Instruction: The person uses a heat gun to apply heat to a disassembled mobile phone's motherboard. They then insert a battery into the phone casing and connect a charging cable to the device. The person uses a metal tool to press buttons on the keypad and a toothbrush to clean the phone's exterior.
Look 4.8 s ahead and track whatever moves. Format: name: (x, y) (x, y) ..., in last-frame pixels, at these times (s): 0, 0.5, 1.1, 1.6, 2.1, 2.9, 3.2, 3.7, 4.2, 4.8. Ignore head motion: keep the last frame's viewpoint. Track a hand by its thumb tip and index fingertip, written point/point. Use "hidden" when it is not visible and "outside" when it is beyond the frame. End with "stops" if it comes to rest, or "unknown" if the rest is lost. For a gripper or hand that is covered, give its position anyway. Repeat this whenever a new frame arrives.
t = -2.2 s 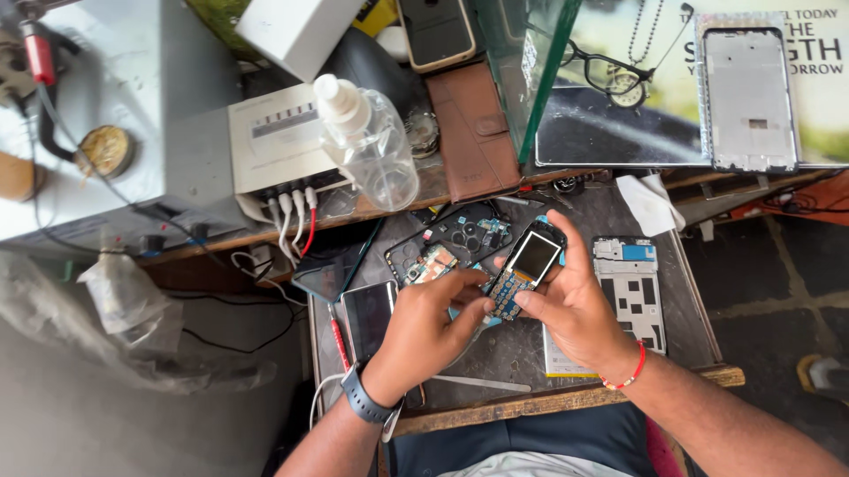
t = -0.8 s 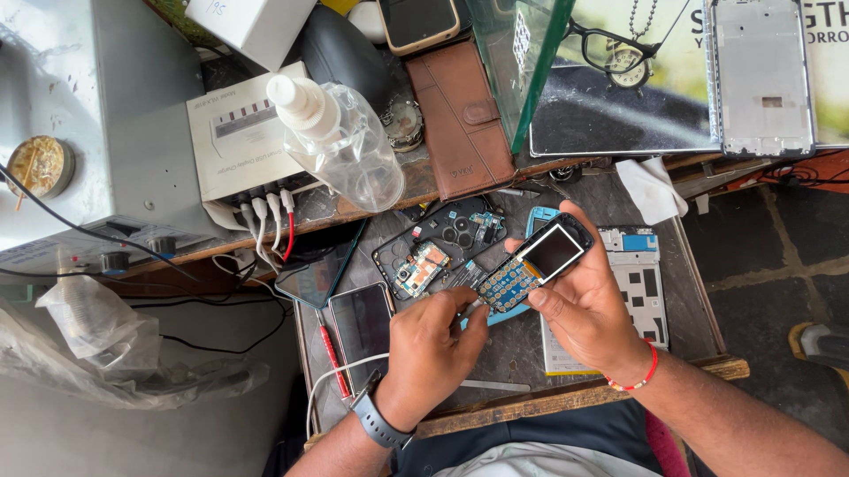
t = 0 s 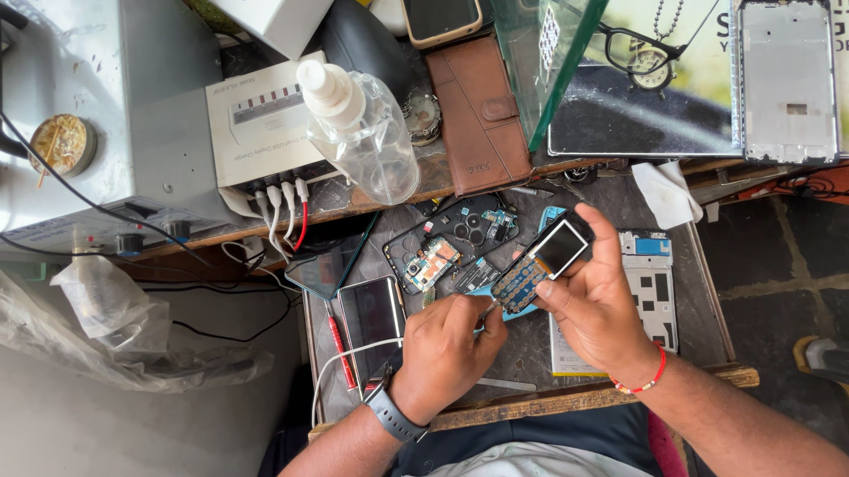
disassembled keypad phone: (541, 265) (547, 255) (547, 256) (551, 257) (547, 253) (544, 258) (542, 260) (561, 246) (547, 253) (552, 255)
left hand: (498, 310)/(483, 306) (496, 310)/(492, 298) (496, 306)/(492, 295) (495, 304)/(493, 294) (488, 301)/(489, 289) (497, 305)/(485, 295) (499, 307)/(483, 300) (476, 290)/(463, 279) (502, 308)/(495, 295) (499, 305)/(493, 292)
right hand: (546, 284)/(581, 203) (555, 275)/(576, 201) (554, 276)/(578, 201) (551, 279)/(589, 204) (546, 279)/(584, 201) (545, 282)/(582, 205) (543, 284)/(577, 207) (559, 269)/(597, 194) (554, 273)/(582, 198) (554, 277)/(585, 201)

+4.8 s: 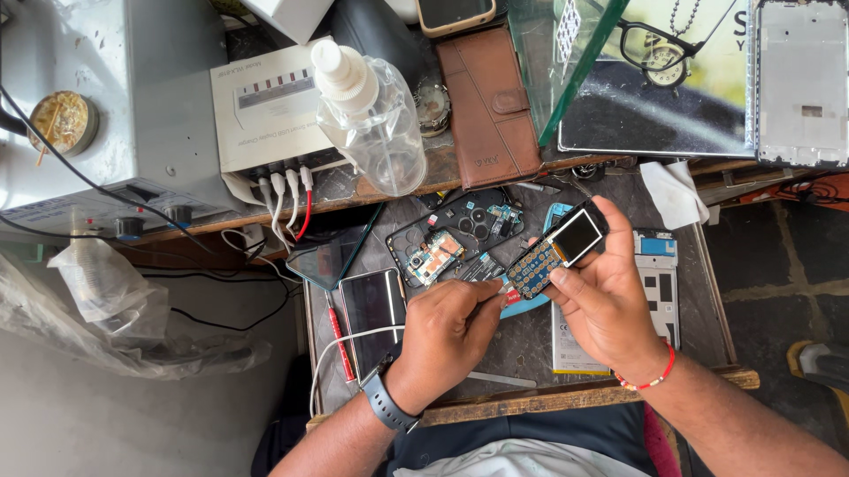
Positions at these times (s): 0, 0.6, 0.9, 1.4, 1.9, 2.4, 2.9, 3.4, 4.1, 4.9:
disassembled keypad phone: (557, 252) (555, 251) (551, 251) (546, 250) (551, 248) (548, 249) (557, 253) (551, 252) (554, 251) (517, 276)
white charging cable: (361, 333) (363, 337) (364, 336) (354, 344) (345, 348) (345, 347) (360, 342) (353, 342) (365, 341) hidden
left hand: (504, 300)/(498, 288) (506, 302)/(501, 290) (508, 304)/(503, 290) (498, 299)/(494, 289) (499, 298)/(493, 288) (498, 297)/(493, 287) (507, 297)/(498, 292) (478, 279)/(470, 273) (509, 295)/(492, 291) (488, 290)/(488, 258)
right hand: (559, 274)/(593, 198) (556, 274)/(592, 199) (556, 272)/(583, 199) (547, 275)/(582, 199) (550, 275)/(586, 199) (547, 275)/(582, 199) (554, 279)/(599, 202) (557, 273)/(590, 203) (559, 270)/(590, 200) (558, 298)/(559, 214)

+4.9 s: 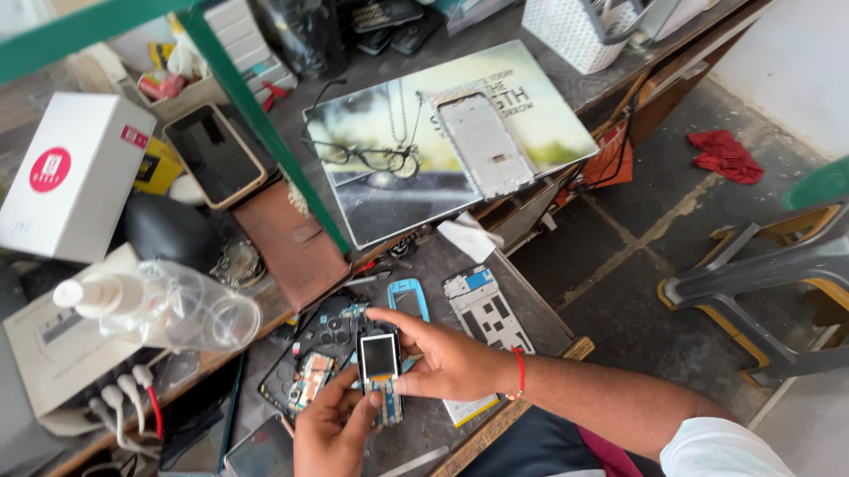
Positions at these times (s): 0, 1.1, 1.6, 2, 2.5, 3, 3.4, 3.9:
disassembled keypad phone: (381, 375) (381, 375) (378, 379) (376, 382) (377, 369) (358, 358) (361, 369) (367, 322)
metal tweezers: hidden hidden outside (552, 100) (436, 328) (368, 424) (366, 421) (261, 431)
left hand: (375, 398)/(365, 369) (381, 394)/(377, 366) (381, 399)/(377, 370) (375, 402)/(368, 375) (372, 394)/(366, 368) (339, 383)/(347, 377) (363, 400)/(372, 396) (300, 403)/(296, 393)
right hand: (400, 381)/(371, 313) outside outside unknown

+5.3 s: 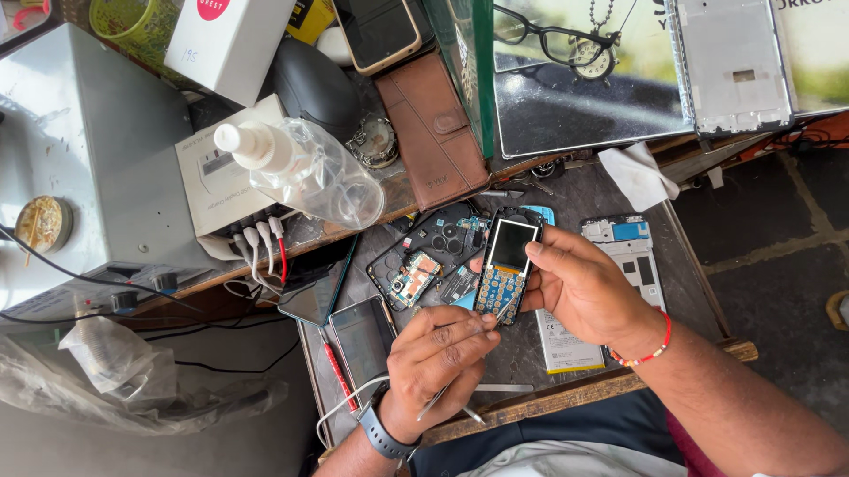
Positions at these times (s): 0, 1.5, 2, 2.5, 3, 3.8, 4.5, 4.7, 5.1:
disassembled keypad phone: (507, 266) (509, 267) (510, 267) (509, 268) (513, 261) (518, 254) (512, 246) stops
white charging cable: (353, 394) (353, 394) (353, 394) (353, 394) (353, 394) (353, 394) (483, 382) (329, 401) (343, 388)
metal tweezers: (464, 360) (467, 359) (468, 359) (468, 359) (409, 357) (448, 387) (465, 380) (446, 343) (440, 329)
left hand: (477, 352)/(494, 332) (479, 354)/(499, 333) (479, 355)/(499, 335) (481, 356)/(499, 335) (457, 339)/(459, 324) (453, 406)/(470, 384) (466, 394)/(472, 385) (463, 352)/(467, 338) (470, 327)/(459, 319)
right hand: (534, 245)/(492, 244) (535, 243)/(493, 246) (535, 244)/(493, 246) (535, 244)/(492, 247) (541, 239)/(499, 240) (528, 248)/(514, 199) (513, 271)/(524, 181) (513, 266)/(521, 184) (513, 265)/(519, 188)

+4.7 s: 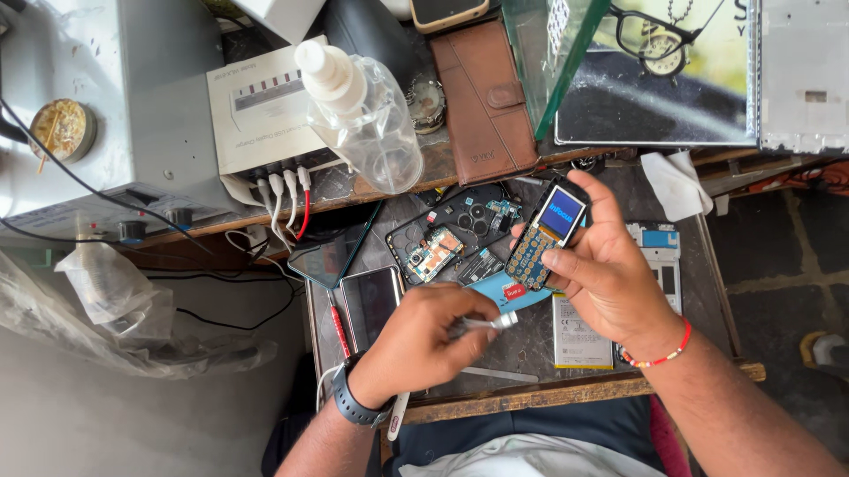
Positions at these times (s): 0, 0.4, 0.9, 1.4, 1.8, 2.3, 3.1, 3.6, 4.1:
white charging cable: (334, 368) (343, 361) (350, 361) (354, 359) (355, 357) (349, 356) (322, 364) stops
metal tweezers: (470, 325) (464, 310) (468, 309) (467, 307) (468, 307) (466, 302) stops
left hand: (487, 336)/(492, 322) (497, 312)/(486, 302) (489, 303)/(487, 306) (488, 299)/(486, 306) (489, 298)/(486, 305) (486, 295)/(486, 299) stops
right hand: (550, 256)/(568, 174) (550, 255)/(564, 178) (547, 256)/(569, 177) (547, 259)/(579, 176) (545, 262)/(585, 176) (538, 263)/(583, 179) (532, 264)/(572, 179) stops

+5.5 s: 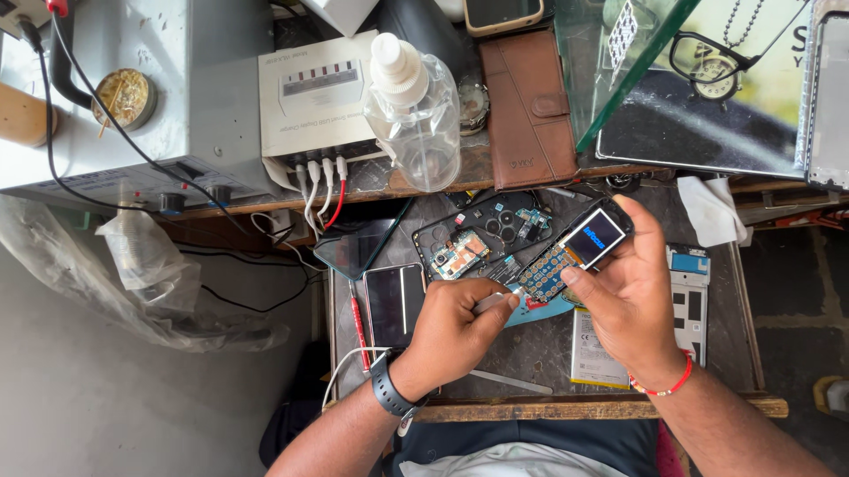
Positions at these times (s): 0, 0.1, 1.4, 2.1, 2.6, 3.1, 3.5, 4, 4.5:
white charging cable: (362, 348) (362, 349) (385, 343) (375, 335) (378, 333) (379, 337) (380, 338) stops
metal tweezers: (490, 303) (490, 304) (502, 322) (510, 336) (506, 327) (515, 333) (522, 334) (523, 331) (516, 334)
left hand: (515, 299)/(510, 307) (515, 300)/(510, 308) (524, 303)/(516, 277) (515, 297)/(507, 291) (516, 298)/(514, 279) (518, 298)/(516, 272) (521, 298)/(516, 269) (517, 299)/(514, 273) (515, 299)/(511, 278)

